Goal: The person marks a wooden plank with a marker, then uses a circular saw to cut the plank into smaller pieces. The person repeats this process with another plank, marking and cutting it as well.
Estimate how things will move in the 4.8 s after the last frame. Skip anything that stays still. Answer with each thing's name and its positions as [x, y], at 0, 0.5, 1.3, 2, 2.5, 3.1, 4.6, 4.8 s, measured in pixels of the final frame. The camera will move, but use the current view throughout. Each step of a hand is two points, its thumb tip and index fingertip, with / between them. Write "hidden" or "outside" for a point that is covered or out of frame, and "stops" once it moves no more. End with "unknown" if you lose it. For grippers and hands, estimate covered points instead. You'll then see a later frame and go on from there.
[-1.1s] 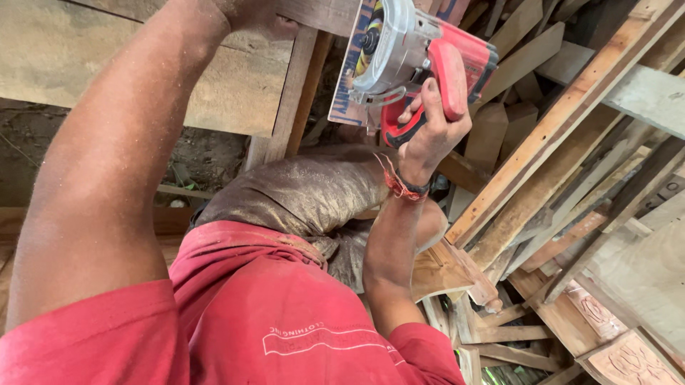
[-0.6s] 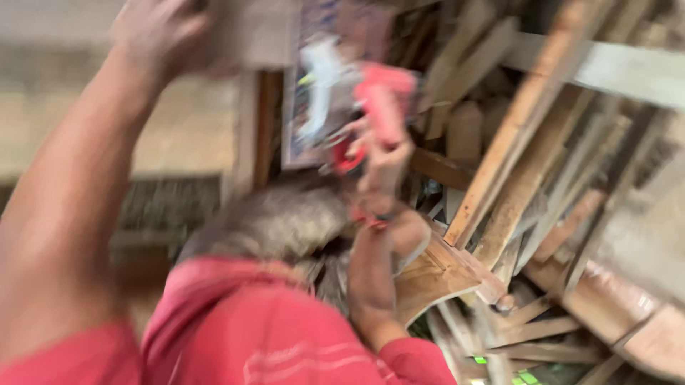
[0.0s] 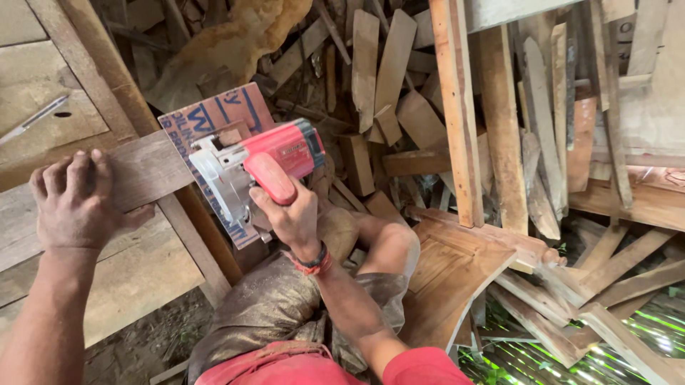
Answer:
red and silver circular saw with plywood base: [248, 166] [282, 108] [248, 29] [296, 36] [295, 47] stops
long grey-brown wooden plank: [64, 203] [41, 221] outside outside [15, 231] outside [79, 369] [56, 382]
left hand: [148, 211]/[99, 154] [147, 216]/[98, 160] [134, 222]/[74, 173] [144, 222]/[85, 179] [153, 214]/[97, 167] [32, 235]/outside outside outside
right hand: [254, 190]/[264, 182] [313, 114]/[311, 111] [291, 19]/[265, 15] [324, 58]/[313, 45] [262, 105]/[259, 103] [211, 196]/[196, 171] [232, 292]/[240, 268] [232, 289]/[238, 263]

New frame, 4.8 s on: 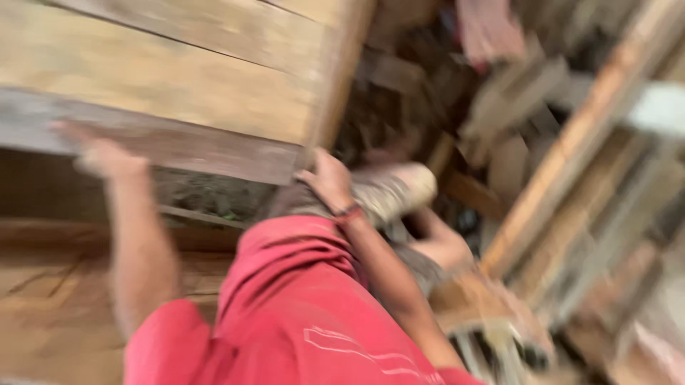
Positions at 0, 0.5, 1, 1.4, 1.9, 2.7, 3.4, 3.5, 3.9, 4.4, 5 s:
long grey-brown wooden plank: [134, 137] [60, 119] [166, 143] [151, 142] [24, 108] [100, 129] [166, 147] [151, 142] [124, 143] [124, 143] hidden
left hand: [48, 112]/[75, 127] [53, 113]/[103, 127] [59, 117]/[111, 135] [54, 116]/[99, 135] [59, 103]/[109, 115] [59, 108]/[109, 129] [57, 121]/[69, 144] [50, 115]/[41, 151] [118, 44]/[29, 16] outside outside
right hand: [297, 174]/[314, 158] [303, 168]/[326, 158] [299, 168]/[318, 164] [299, 169]/[320, 165] [309, 154]/[332, 154] [295, 158]/[313, 153] [302, 168]/[322, 166] [300, 167]/[321, 167] [299, 170]/[316, 170] outside outside

